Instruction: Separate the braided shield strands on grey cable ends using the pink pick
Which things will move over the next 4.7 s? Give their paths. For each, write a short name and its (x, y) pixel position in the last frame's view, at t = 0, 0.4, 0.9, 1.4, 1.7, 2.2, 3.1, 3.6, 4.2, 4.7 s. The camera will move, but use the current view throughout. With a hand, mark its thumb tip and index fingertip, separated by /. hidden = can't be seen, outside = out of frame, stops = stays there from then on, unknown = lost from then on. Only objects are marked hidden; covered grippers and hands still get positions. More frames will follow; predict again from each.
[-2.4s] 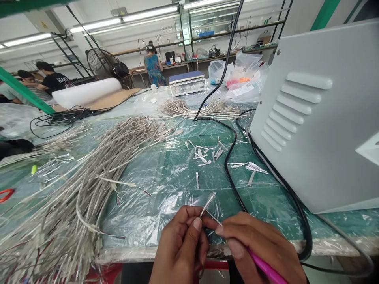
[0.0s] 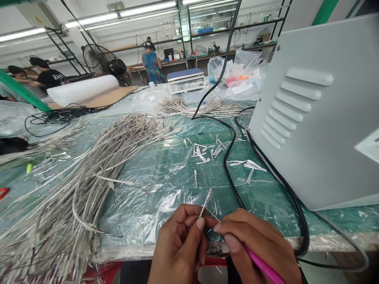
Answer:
pink-handled pick: (252, 255) (246, 253) (249, 261) (246, 255) (251, 259) (249, 261) (250, 261) (251, 261) (268, 233) (266, 258)
grey cable with braided shield: (201, 213) (198, 211) (199, 213) (199, 213) (199, 213) (199, 212) (200, 213) (202, 215) (206, 223) (199, 217)
left hand: (210, 216)/(209, 219) (204, 213)/(204, 215) (207, 215)/(207, 219) (206, 215)/(205, 217) (207, 215)/(206, 218) (205, 215)/(209, 222) (205, 215)/(210, 222) (210, 217)/(214, 224) (208, 221)/(213, 238) (204, 218)/(204, 216)
right hand: (231, 236)/(217, 234) (229, 233)/(215, 226) (229, 239)/(214, 233) (227, 235)/(212, 230) (231, 239)/(216, 234) (228, 245)/(215, 241) (230, 243)/(217, 242) (231, 243)/(216, 239) (248, 212)/(238, 201) (243, 242)/(229, 240)

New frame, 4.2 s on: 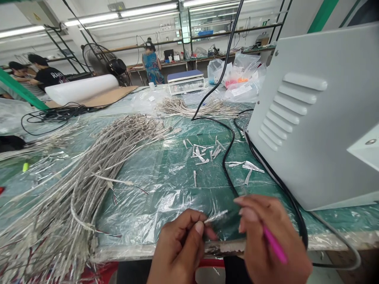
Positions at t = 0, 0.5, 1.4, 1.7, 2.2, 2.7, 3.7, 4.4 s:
pink-handled pick: (265, 231) (262, 256) (250, 259) (250, 249) (247, 263) (248, 265) (252, 264) (248, 265)
grey cable with braided shield: (205, 222) (198, 216) stops
left hand: (207, 220)/(212, 237) (202, 218)/(202, 216) (205, 218)/(204, 220) stops
right hand: (246, 211)/(236, 201) (241, 240)/(227, 239) (230, 239)/(217, 240) (231, 230)/(220, 230) (228, 244)/(216, 247) (229, 242)/(216, 245) (232, 246)/(218, 248) (229, 246)/(216, 251)

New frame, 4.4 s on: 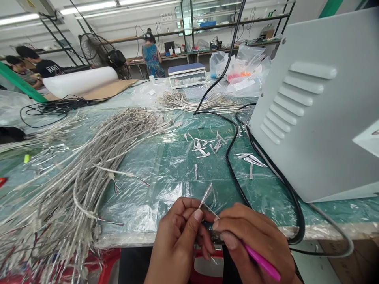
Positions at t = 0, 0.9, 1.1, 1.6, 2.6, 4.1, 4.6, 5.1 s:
right hand: (230, 232)/(217, 237) (232, 233)/(219, 234) (231, 234)/(217, 237) (231, 232)/(218, 237) (227, 234)/(214, 239) (230, 231)/(217, 234) (227, 228)/(216, 228) (228, 235)/(214, 236)

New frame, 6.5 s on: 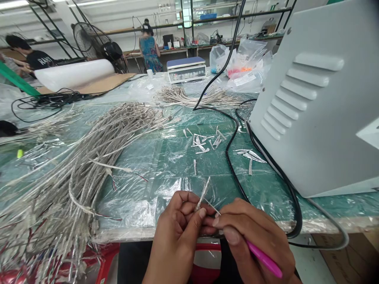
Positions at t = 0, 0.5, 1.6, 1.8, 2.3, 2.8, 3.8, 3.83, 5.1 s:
pink-handled pick: (250, 247) (248, 226) (251, 242) (250, 237) (256, 247) (250, 247) (254, 249) (254, 249) (279, 212)
grey cable with braided shield: (198, 205) (199, 205) (199, 205) (198, 205) (198, 205) (198, 204) (199, 207) (199, 207) (202, 216)
left hand: (211, 207)/(204, 205) (211, 208)/(203, 206) (209, 206)/(202, 206) (209, 207)/(202, 205) (209, 207)/(201, 205) (209, 206)/(202, 204) (213, 208)/(202, 206) (213, 208)/(202, 206) (216, 217)/(206, 217)
right hand: (231, 228)/(216, 229) (230, 207)/(220, 202) (230, 224)/(217, 223) (230, 221)/(218, 219) (232, 229)/(218, 226) (229, 228)/(214, 229) (233, 232)/(219, 237) (233, 232)/(219, 237) (261, 194)/(244, 198)

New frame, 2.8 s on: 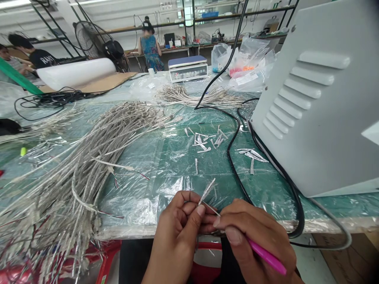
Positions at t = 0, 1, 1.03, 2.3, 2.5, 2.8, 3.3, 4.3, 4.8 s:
pink-handled pick: (252, 245) (256, 247) (256, 247) (281, 211) (277, 247) (268, 245) (264, 250) (247, 211) (259, 213)
grey cable with braided shield: (200, 203) (201, 205) (201, 205) (204, 214) (204, 209) (204, 208) (204, 208) (197, 205) (197, 204)
left hand: (211, 204)/(204, 203) (215, 207)/(204, 204) (215, 207)/(204, 204) (218, 215)/(207, 215) (218, 210)/(205, 209) (218, 209)/(205, 208) (219, 209)/(205, 209) (207, 207)/(197, 205) (205, 206)/(199, 196)
right hand: (231, 226)/(216, 227) (235, 230)/(221, 236) (235, 230)/(221, 235) (264, 193)/(247, 196) (255, 230)/(237, 227) (243, 227)/(230, 229) (243, 230)/(228, 234) (230, 197)/(227, 212) (240, 201)/(230, 194)

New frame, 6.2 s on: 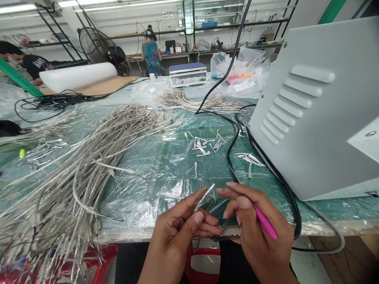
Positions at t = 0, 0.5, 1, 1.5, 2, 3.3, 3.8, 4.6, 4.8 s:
pink-handled pick: (256, 208) (232, 203) (228, 212) (218, 230) (222, 246) (219, 216) (221, 212) (222, 217) (220, 218)
grey cable with braided shield: (197, 208) (203, 212) (201, 207) (198, 209) (193, 246) (192, 193) (184, 192) (183, 197) (182, 196)
left hand: (205, 210)/(208, 189) (212, 215)/(223, 207) (207, 215)/(199, 206) (205, 205)/(206, 194) outside (196, 196)/(197, 213) (185, 191)/(186, 212) (180, 196)/(186, 211) (178, 197)/(185, 210)
right hand: (237, 200)/(229, 186) (207, 213)/(205, 178) (209, 207)/(201, 209) (205, 226)/(197, 224) (193, 259)/(180, 229) (204, 206)/(195, 208) (200, 207)/(207, 219) (198, 210)/(209, 223) (199, 212)/(209, 226)

